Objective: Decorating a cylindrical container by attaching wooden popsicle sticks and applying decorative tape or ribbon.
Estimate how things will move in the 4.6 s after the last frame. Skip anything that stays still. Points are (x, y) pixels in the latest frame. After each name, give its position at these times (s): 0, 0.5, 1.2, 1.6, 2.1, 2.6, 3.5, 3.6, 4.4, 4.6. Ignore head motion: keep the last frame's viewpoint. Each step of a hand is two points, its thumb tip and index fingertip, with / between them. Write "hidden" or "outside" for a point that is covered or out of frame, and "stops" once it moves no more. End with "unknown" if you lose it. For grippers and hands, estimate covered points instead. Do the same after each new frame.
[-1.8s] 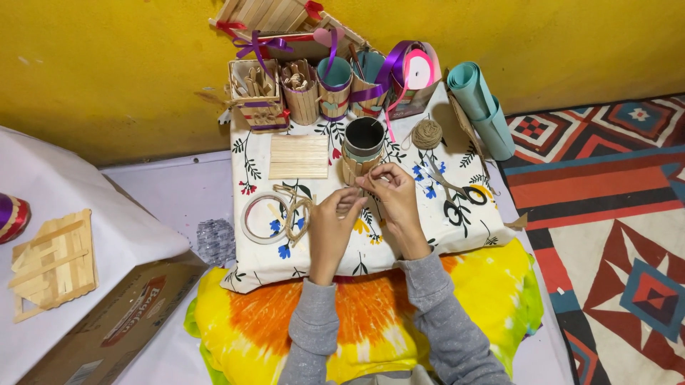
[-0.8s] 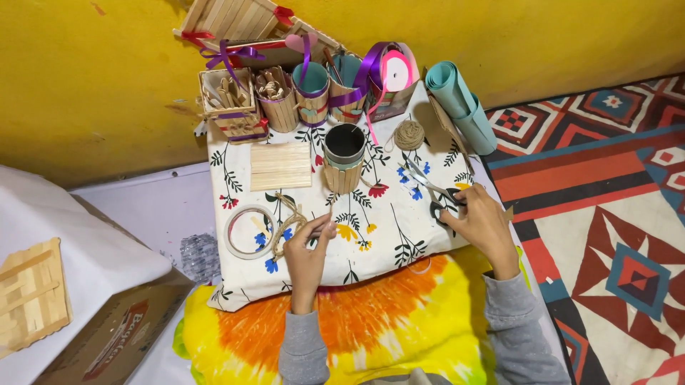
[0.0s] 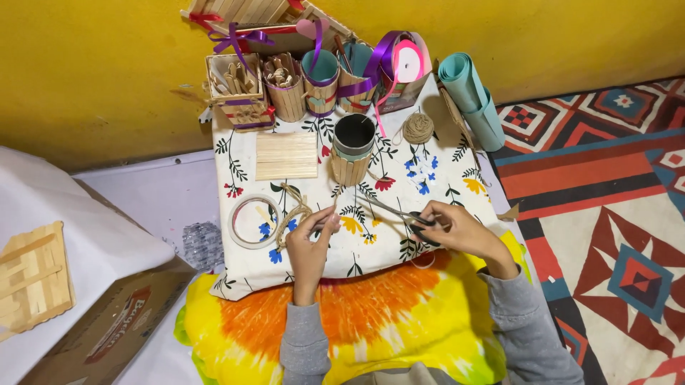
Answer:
black-handled scissors: (407, 218) (369, 217) (368, 224) (366, 227) (366, 236) (364, 233) (367, 233) (366, 232) (362, 237) (362, 238)
left hand: (336, 217)/(334, 208) (335, 220)/(336, 212) (334, 215)/(335, 214) (334, 217)/(336, 219) (335, 219)/(337, 223) (338, 225)/(338, 226) (311, 225)/(308, 206) (306, 225)/(305, 205) (318, 233)/(319, 210) (318, 234)/(324, 216)
right hand: (416, 235)/(417, 226) (388, 227)/(392, 224) (385, 235)/(385, 234) (389, 237)/(388, 241) (377, 244)/(382, 250) (379, 241)/(392, 246) (376, 242)/(388, 249) stops

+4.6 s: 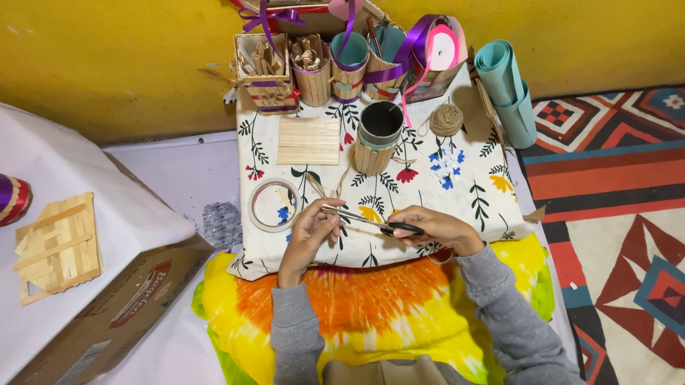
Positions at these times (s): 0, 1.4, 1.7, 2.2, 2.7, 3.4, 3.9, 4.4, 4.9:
black-handled scissors: (381, 225) (392, 215) (425, 209) (418, 206) stops
loose bundle of jute twine: (314, 188) (311, 191) (312, 196) (317, 208) (303, 201) (310, 174) (286, 114) (405, 61) (471, 9)
left hand: (335, 218)/(342, 201) (320, 205)/(332, 201) (287, 203)/(301, 180) (280, 212)/(302, 181) (258, 253)/(291, 213) (314, 243)/(308, 233) stops
right hand: (392, 233)/(400, 239) (405, 234)/(408, 222) (441, 222)/(446, 204) (333, 223)/(325, 214) (312, 218)/(315, 219) (334, 175)/(332, 175) (319, 108)/(316, 110) (436, 65)/(435, 73) (507, 15)/(505, 23)

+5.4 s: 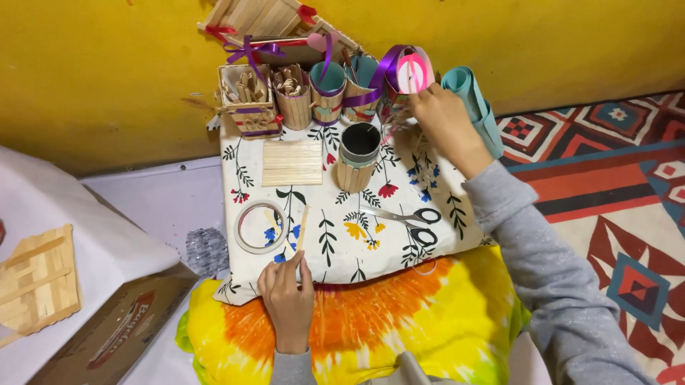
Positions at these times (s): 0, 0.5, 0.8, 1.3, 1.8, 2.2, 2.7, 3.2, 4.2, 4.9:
loose bundle of jute twine: (400, 111) (415, 115) (416, 124) stops
left hand: (305, 263)/(302, 254) (306, 263)/(304, 254) (307, 265)/(304, 255) (311, 266)/(306, 255) (311, 268)/(306, 255) (311, 269)/(307, 255) (310, 268)/(306, 254) (309, 266)/(306, 255) (304, 266)/(305, 253) (299, 243)/(288, 232)
right hand: (439, 115)/(419, 104) (421, 136)/(415, 125) (412, 156)/(403, 154) (422, 196)/(413, 187) (418, 205)/(411, 196) (403, 191)/(394, 183) (417, 205)/(405, 193) (427, 207)/(421, 199) (426, 200)/(420, 188) (401, 216)/(394, 204)

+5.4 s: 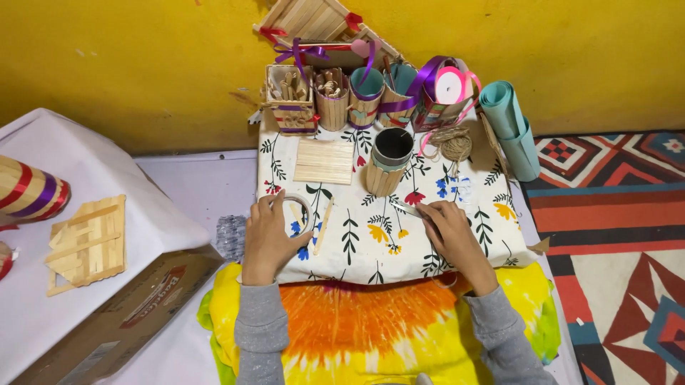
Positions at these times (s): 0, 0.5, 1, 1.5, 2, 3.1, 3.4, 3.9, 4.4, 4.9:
black-handled scissors: (413, 212) (413, 212) (413, 212) (413, 212) (440, 217) (433, 231) (428, 228) (424, 228) (456, 224) (446, 225)
white tape roll: (292, 214) (312, 235) (366, 242) (365, 246) (369, 245) (370, 242) (371, 241) (372, 240) (360, 230) (283, 205)
left hand: (312, 234)/(282, 191) (336, 263)/(296, 203) (381, 275)/(364, 224) (382, 266)/(371, 236) (384, 272)/(368, 232) (383, 263)/(372, 222) (386, 263)/(374, 223) (385, 263)/(377, 222) (378, 257)/(351, 191) (304, 219)/(277, 170)
right hand: (425, 223)/(417, 207) (365, 256)/(362, 239) (376, 253)/(368, 243) (374, 252)/(368, 243) (445, 239)/(446, 225) (456, 250)/(457, 230) (448, 247)/(448, 229) (445, 241)/(445, 228) (462, 250)/(478, 221) (463, 237)/(465, 225)

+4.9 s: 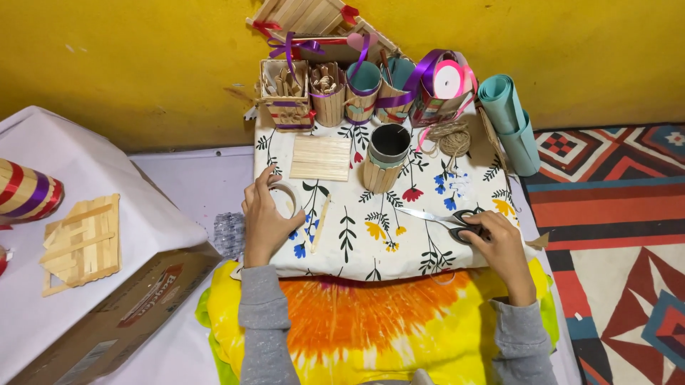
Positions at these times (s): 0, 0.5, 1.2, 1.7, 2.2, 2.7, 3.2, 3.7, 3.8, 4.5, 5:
stick-covered cylinder with grey rim: (385, 158) (385, 158) (385, 158) (385, 158) (388, 167) (380, 218) (382, 219) (382, 218) (381, 219) (378, 219) (375, 218)
left hand: (302, 217)/(274, 167) (294, 186)/(273, 170) (357, 258)/(372, 238) (378, 225)/(350, 184) (393, 173)/(370, 151) (379, 206)/(362, 214) (383, 214)/(381, 192) (387, 219)/(373, 187) (386, 219)/(375, 190) (387, 222)/(376, 196) (382, 222)/(369, 195)
right hand: (462, 234)/(464, 221) (462, 233)/(462, 222) (376, 239)/(376, 231) (415, 205)/(414, 200) (397, 176)/(424, 136) (386, 210)/(407, 190) (398, 200)/(395, 194) (389, 208)/(386, 205) stops

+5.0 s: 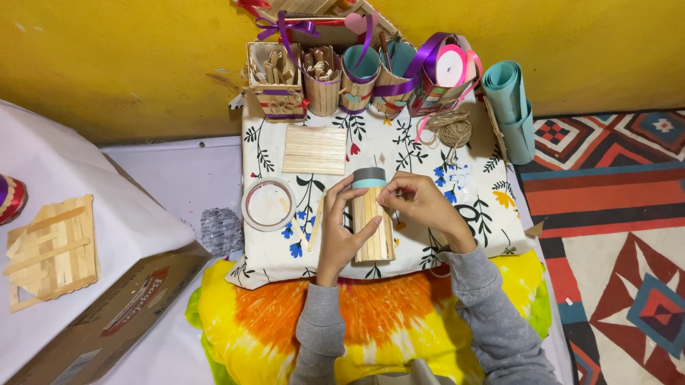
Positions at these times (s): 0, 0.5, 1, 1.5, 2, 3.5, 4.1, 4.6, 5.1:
stick-covered cylinder with grey rim: (372, 214) (373, 213) (374, 214) (372, 214) (372, 214) (374, 214) (381, 203) (378, 203) (376, 201)
left hand: (381, 218)/(366, 190) (382, 220)/(366, 190) (383, 219)/(366, 190) (382, 219)/(367, 190) (383, 220)/(368, 190) (396, 227)/(355, 209) (403, 232)/(367, 182) (405, 227)/(365, 180) (395, 226)/(369, 179)
right hand: (381, 201)/(379, 199) (382, 203)/(382, 200) (381, 203)/(382, 202) (381, 204)/(382, 200) (380, 203)/(383, 204) (379, 197)/(382, 189) (376, 200)/(381, 176) (376, 194)/(378, 176) (375, 187)/(376, 176)

